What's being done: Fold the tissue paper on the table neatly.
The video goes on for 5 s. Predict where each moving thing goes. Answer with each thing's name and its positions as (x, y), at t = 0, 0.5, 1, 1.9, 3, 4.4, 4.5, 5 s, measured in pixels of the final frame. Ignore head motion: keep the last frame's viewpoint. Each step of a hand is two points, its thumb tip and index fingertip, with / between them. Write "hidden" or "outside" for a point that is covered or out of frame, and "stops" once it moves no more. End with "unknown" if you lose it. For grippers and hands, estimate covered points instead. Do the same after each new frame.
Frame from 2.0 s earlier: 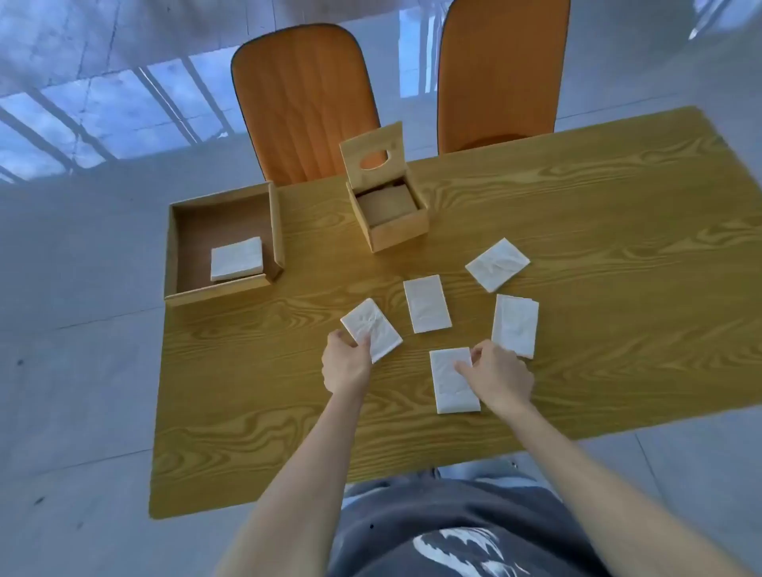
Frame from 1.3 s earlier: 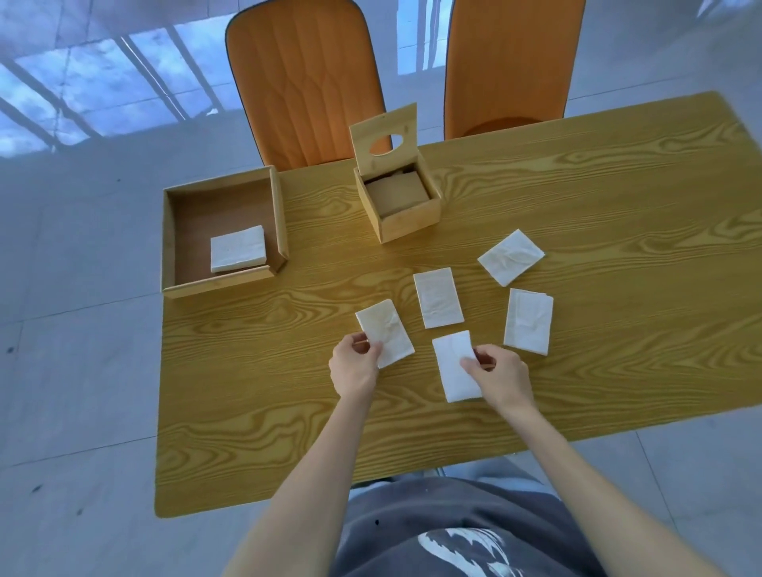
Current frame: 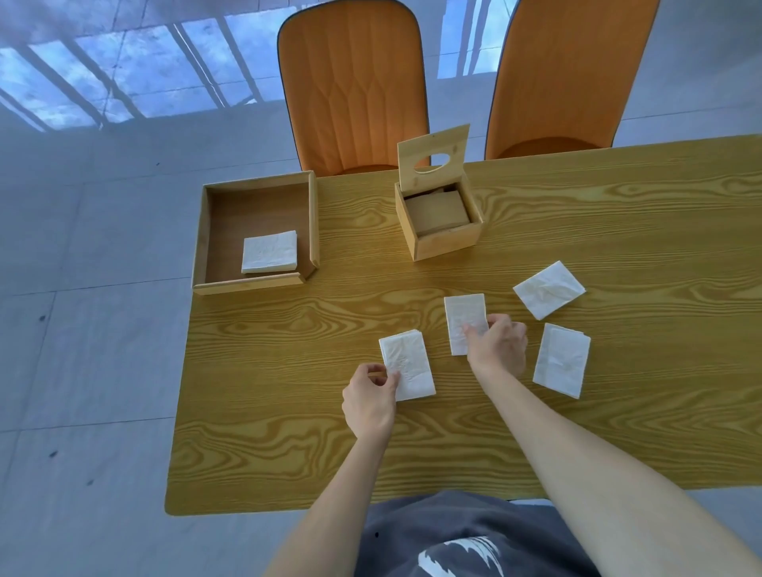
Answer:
folded white tissue: (407, 365) (407, 365) (404, 366) (407, 367) (470, 366) (472, 368) (474, 367) (469, 354)
folded white tissue: (466, 324) (455, 329) (411, 362) hidden hidden hidden hidden hidden
folded white tissue: (562, 359) (562, 359) (562, 359) (562, 359) (559, 360) (475, 368) hidden hidden
left hand: (396, 368)/(385, 368) (391, 366)/(384, 369) (390, 370)/(386, 371) (393, 372)/(390, 371) (462, 363)/(449, 353) (465, 359)/(461, 358) (478, 366)/(462, 357) (463, 351)/(450, 346)
right hand: (468, 324)/(492, 322) (468, 328)/(470, 328) (419, 360)/(425, 356) (417, 366)/(432, 356) (575, 353)/(596, 359) (486, 355)/(489, 358) (486, 353)/(490, 356) (552, 291)/(565, 307)

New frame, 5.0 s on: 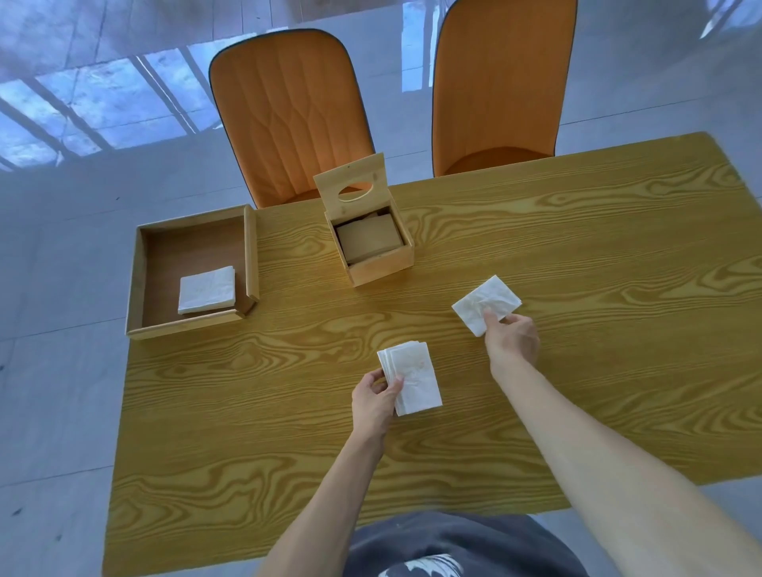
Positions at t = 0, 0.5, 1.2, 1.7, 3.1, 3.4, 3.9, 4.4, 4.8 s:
folded white tissue: (410, 377) (404, 373) (401, 383) (392, 396) (393, 406) (386, 397) (383, 385) (385, 376) (388, 354)
folded white tissue: (487, 305) (483, 304) (471, 325) (431, 370) (395, 408) hidden hidden hidden hidden
left hand: (402, 376)/(391, 370) (394, 371)/(385, 367) (390, 382)/(382, 377) (382, 395)/(373, 390) (373, 391)/(387, 396) (383, 401)/(381, 388) (368, 400)/(364, 381) (371, 390)/(375, 375) (370, 355)/(369, 350)
right hand: (488, 306)/(505, 320) (482, 306)/(491, 319) (478, 330)/(484, 336) (436, 376)/(443, 368) (396, 402)/(407, 390) (391, 399)/(411, 385) (393, 392)/(398, 375) (396, 386)/(391, 368) (403, 356)/(404, 342)

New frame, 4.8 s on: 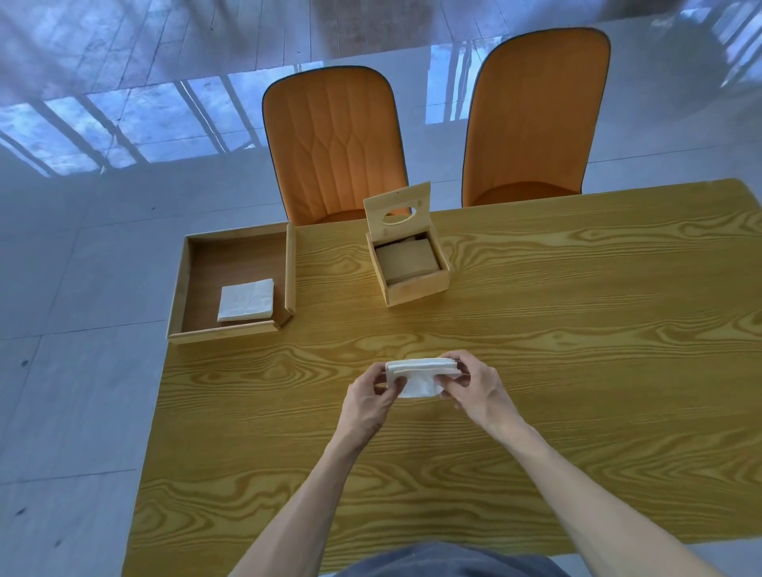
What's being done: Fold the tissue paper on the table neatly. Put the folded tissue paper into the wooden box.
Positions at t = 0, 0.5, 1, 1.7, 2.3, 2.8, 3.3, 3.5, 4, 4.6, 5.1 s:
folded white tissue: (421, 376) (414, 255) (410, 257) stops
stack of white tissues: (245, 300) (245, 300) (245, 300) (245, 300) (245, 300) (245, 299) (246, 300) (246, 303) (236, 304) (248, 297) (320, 283)
left hand: (405, 375)/(404, 370) (385, 245)/(380, 250) (383, 244)/(380, 249) (374, 249)/(367, 251) (268, 301)/(270, 301) (219, 284)/(208, 281) (225, 296)/(210, 294) (236, 300)/(227, 299) (228, 309)/(224, 295) (233, 305)/(228, 294) (298, 281)/(305, 281)
right hand: (437, 378)/(439, 365) (435, 238)/(442, 239) (427, 238)/(437, 241) (434, 251)/(449, 240) (344, 274)/(348, 271) (255, 292)/(267, 294) (255, 294)/(255, 295) (257, 292)/(256, 288) (250, 305)/(252, 276) (263, 288)/(263, 281) (339, 272)/(347, 265)

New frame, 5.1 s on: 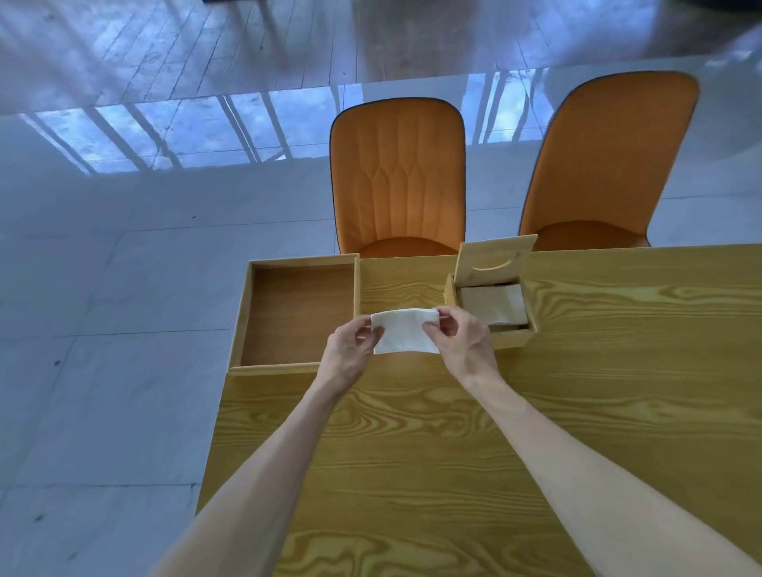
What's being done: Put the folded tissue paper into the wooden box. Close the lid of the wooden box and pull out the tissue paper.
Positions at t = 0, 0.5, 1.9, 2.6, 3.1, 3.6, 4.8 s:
stack of white tissues: (405, 331) (496, 318) (512, 301) (512, 301) (512, 301) (512, 301) hidden
wooden box lid with oval slot: (493, 261) (493, 261) (493, 261) (500, 265) (504, 282) (499, 297) (493, 302)
left hand: (380, 325)/(383, 324) (465, 306)/(456, 303) (448, 262)/(448, 282) (475, 244)/(463, 270) (477, 279)/(454, 293) (475, 316)/(453, 312) (484, 315)/(449, 293)
right hand: (427, 321)/(433, 312) (520, 305)/(522, 303) (544, 258)/(540, 270) (548, 240)/(534, 265) (550, 277)/(540, 288) (542, 311)/(538, 305) (483, 296)/(483, 289)

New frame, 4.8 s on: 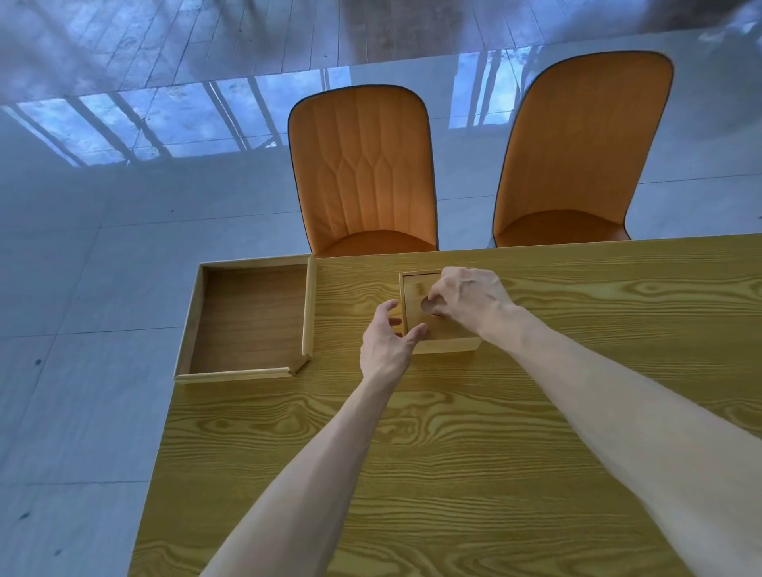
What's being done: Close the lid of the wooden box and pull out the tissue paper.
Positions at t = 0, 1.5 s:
right hand: (427, 300)/(430, 293) (452, 292)/(457, 292)

